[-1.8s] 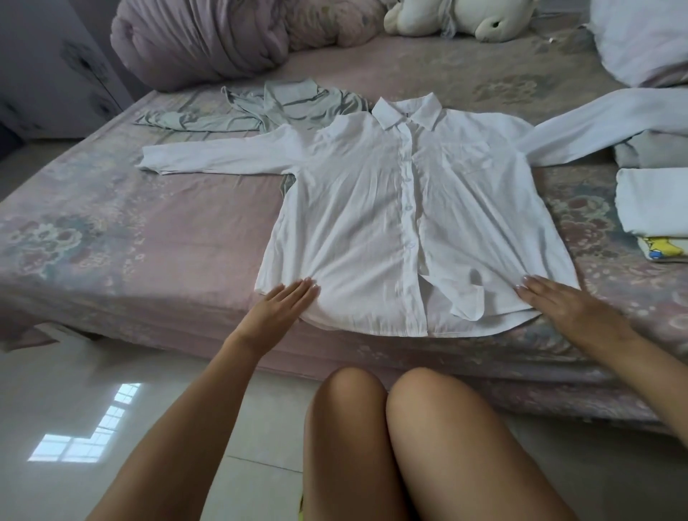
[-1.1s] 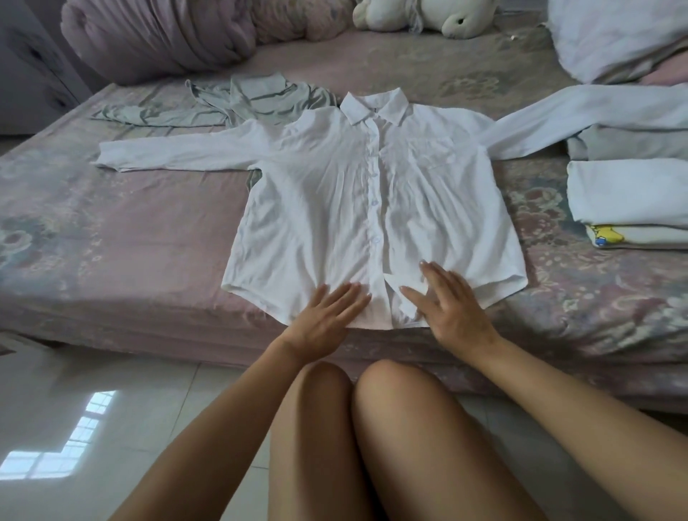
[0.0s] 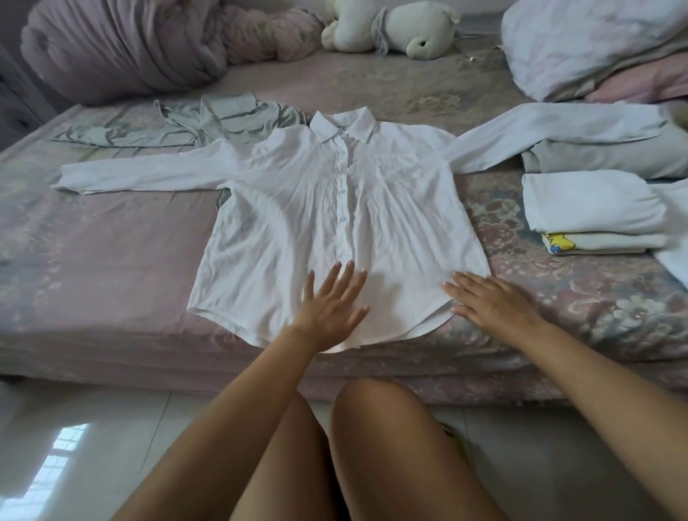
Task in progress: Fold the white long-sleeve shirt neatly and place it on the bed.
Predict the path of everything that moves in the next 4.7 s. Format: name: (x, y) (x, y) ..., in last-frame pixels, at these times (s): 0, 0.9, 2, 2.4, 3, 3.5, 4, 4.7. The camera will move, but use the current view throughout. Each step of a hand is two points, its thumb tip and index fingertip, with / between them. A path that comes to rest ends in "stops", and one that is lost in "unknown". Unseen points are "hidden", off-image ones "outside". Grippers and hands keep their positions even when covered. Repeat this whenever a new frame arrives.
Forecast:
white long-sleeve shirt: (342, 229) (342, 229) (342, 229) (342, 229) (362, 208) (339, 215) (351, 259) (353, 246)
left hand: (365, 309)/(362, 273) (381, 310)/(372, 271) (407, 192)/(400, 181) (404, 196)/(397, 188) (406, 191)/(399, 179) (393, 150)/(391, 160) (258, 151)/(256, 162) (246, 153)/(233, 151)
right hand: (451, 305)/(451, 293) (489, 295)/(483, 284) (512, 127)/(519, 126) (598, 128)/(612, 122) (625, 121)/(623, 129) (465, 86)/(468, 77) (292, 154)/(301, 146) (339, 167)/(349, 156)

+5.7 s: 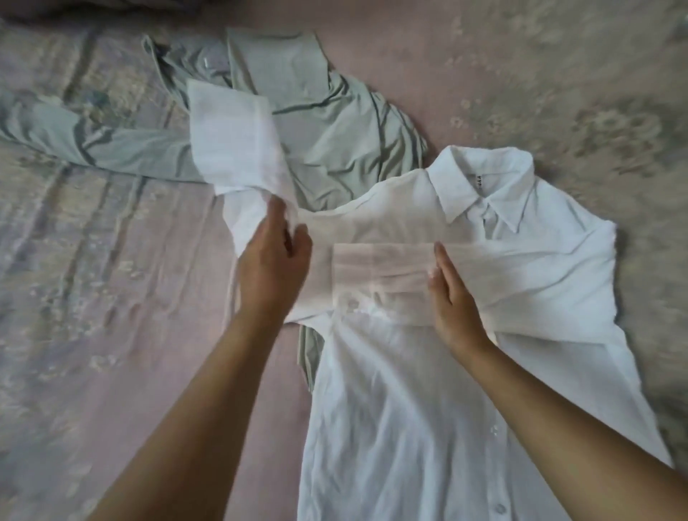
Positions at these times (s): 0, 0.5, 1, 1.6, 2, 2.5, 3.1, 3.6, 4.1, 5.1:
white long-sleeve shirt: (468, 365) (466, 362) (478, 361) (468, 353) (459, 347) (459, 347) (459, 347) (459, 347) (464, 340) (460, 428)
left hand: (284, 224)/(275, 206) (420, 331)/(428, 294) (450, 307)/(443, 272) (413, 287)/(392, 251) (418, 301)/(412, 263) (403, 289)/(389, 259) (387, 286)/(372, 248) (455, 274)/(452, 238) (450, 273)/(447, 236) (428, 398)/(447, 366)
right hand: (425, 268)/(432, 244) (504, 279)/(521, 267) (661, 284)/(670, 276) (531, 288)/(537, 257) (520, 307)/(521, 271) (521, 297)/(514, 268) (492, 312)/(492, 279) (499, 181)/(510, 140) (524, 193)/(519, 181) (558, 434)/(554, 408)

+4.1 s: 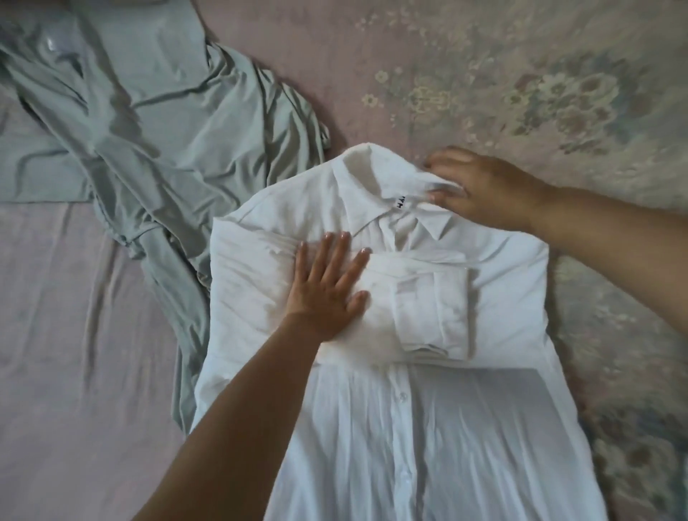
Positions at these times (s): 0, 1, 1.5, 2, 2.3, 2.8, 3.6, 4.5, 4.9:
white long-sleeve shirt: (389, 360) (388, 456) (402, 468) (400, 463) (397, 459) (391, 408) (396, 398) stops
left hand: (359, 291)/(355, 247) (305, 462)/(326, 424) (211, 329)/(203, 362) (216, 359)/(202, 384) (219, 314)/(206, 347) (182, 259)/(188, 270) (300, 302)/(285, 258) (281, 324)/(287, 293) (195, 289)/(246, 294)
right hand: (427, 195)/(424, 180) (461, 493)/(463, 454) (543, 335)/(553, 338) (534, 346)/(541, 340) (532, 306)/(533, 314) (543, 244)/(560, 237) (474, 291)/(486, 251) (392, 334)/(412, 299) (169, 442)/(238, 408)

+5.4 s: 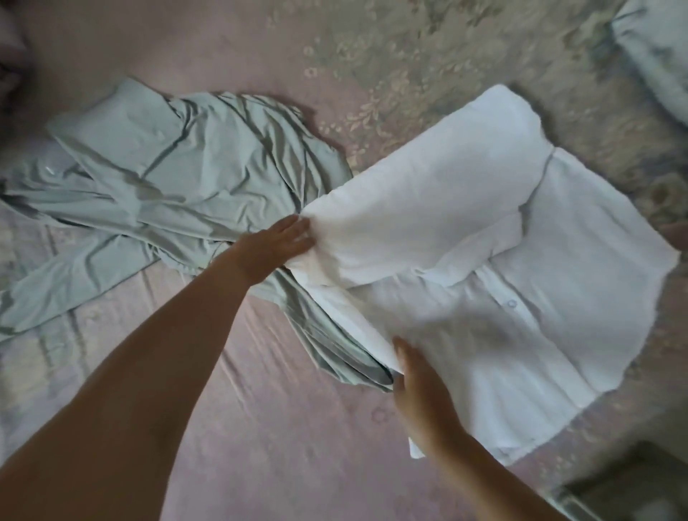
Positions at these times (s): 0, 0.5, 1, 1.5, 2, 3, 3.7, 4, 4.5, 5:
white long-sleeve shirt: (478, 274) (513, 261) (541, 232) (550, 220) (513, 235) (507, 246) (507, 246) (507, 246) (526, 242) (601, 295)
left hand: (271, 247)/(307, 241) (362, 172)/(381, 150) (505, 80)/(507, 83) (543, 59)/(522, 42) (472, 149)/(450, 128) (538, 298)/(526, 259) (543, 296)/(531, 259) (550, 300)/(539, 263) (590, 383)/(565, 329) (651, 442)/(641, 421)
right hand: (408, 364)/(397, 336) (555, 320)/(541, 315) (669, 239)/(680, 246) (602, 209)/(588, 182) (500, 99)/(501, 94) (589, 239)/(563, 211) (606, 236)/(578, 216) (614, 252)/(581, 230) (639, 255)/(614, 251) outside/(674, 313)

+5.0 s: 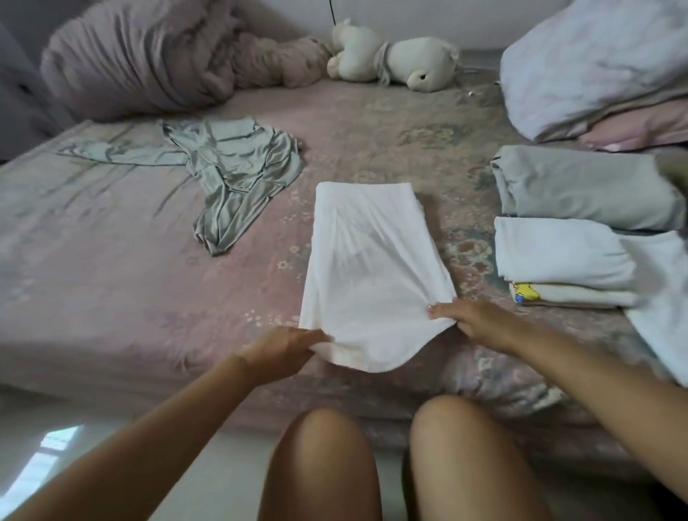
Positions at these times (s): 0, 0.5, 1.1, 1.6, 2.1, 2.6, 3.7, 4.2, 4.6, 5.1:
white long-sleeve shirt: (376, 274) (375, 270) (372, 268) (369, 290) (373, 293) (369, 296) (369, 273) (362, 271) stops
left hand: (315, 347)/(327, 343) (333, 290)/(315, 269) (354, 354)/(351, 305) (323, 356)/(326, 360) (309, 289)/(304, 297) (314, 296)/(306, 298) (301, 247)/(297, 249) (346, 249)/(342, 219) (343, 274)/(337, 250) (345, 272)/(336, 248)
right hand: (454, 325)/(426, 317) (436, 290)/(452, 297) (402, 346)/(393, 297) (462, 350)/(426, 348) (423, 281)/(435, 288) (431, 267)/(440, 282) (350, 268)/(354, 242) (357, 269)/(359, 245) (369, 276)/(373, 250) (356, 273)/(362, 251)

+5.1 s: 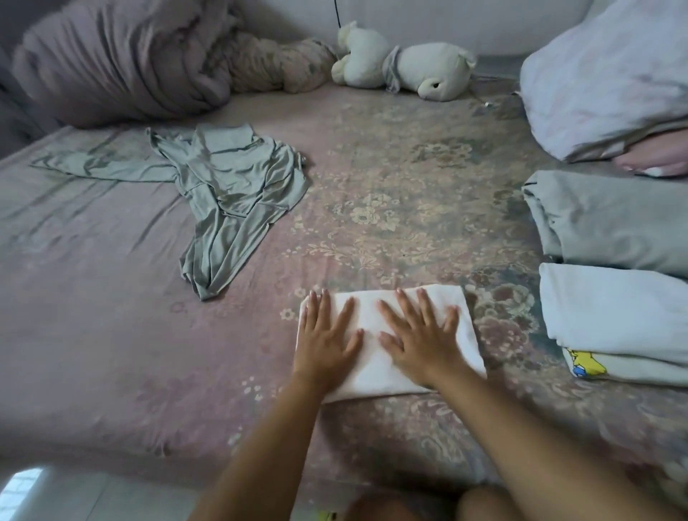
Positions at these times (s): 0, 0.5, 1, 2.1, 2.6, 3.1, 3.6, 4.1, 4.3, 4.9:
white long-sleeve shirt: (387, 342) (387, 342) (403, 336) (402, 365) (402, 378) (408, 373) (410, 375) (410, 375) (410, 375) outside
left hand: (361, 328)/(348, 292) (367, 400)/(352, 335) (341, 310)/(317, 280) (321, 334)/(308, 351) (327, 368)/(310, 358) (323, 337)/(316, 323) (386, 374)/(381, 337) (338, 432)/(380, 369) (341, 417)/(408, 363) (663, 257)/outside
right hand: (376, 331)/(379, 297) (406, 396)/(405, 325) (465, 301)/(470, 307) (469, 333)/(487, 329) (469, 371)/(475, 340) (411, 369)/(417, 327) (411, 384)/(413, 332) (442, 395)/(419, 347) (486, 386)/(444, 349) outside

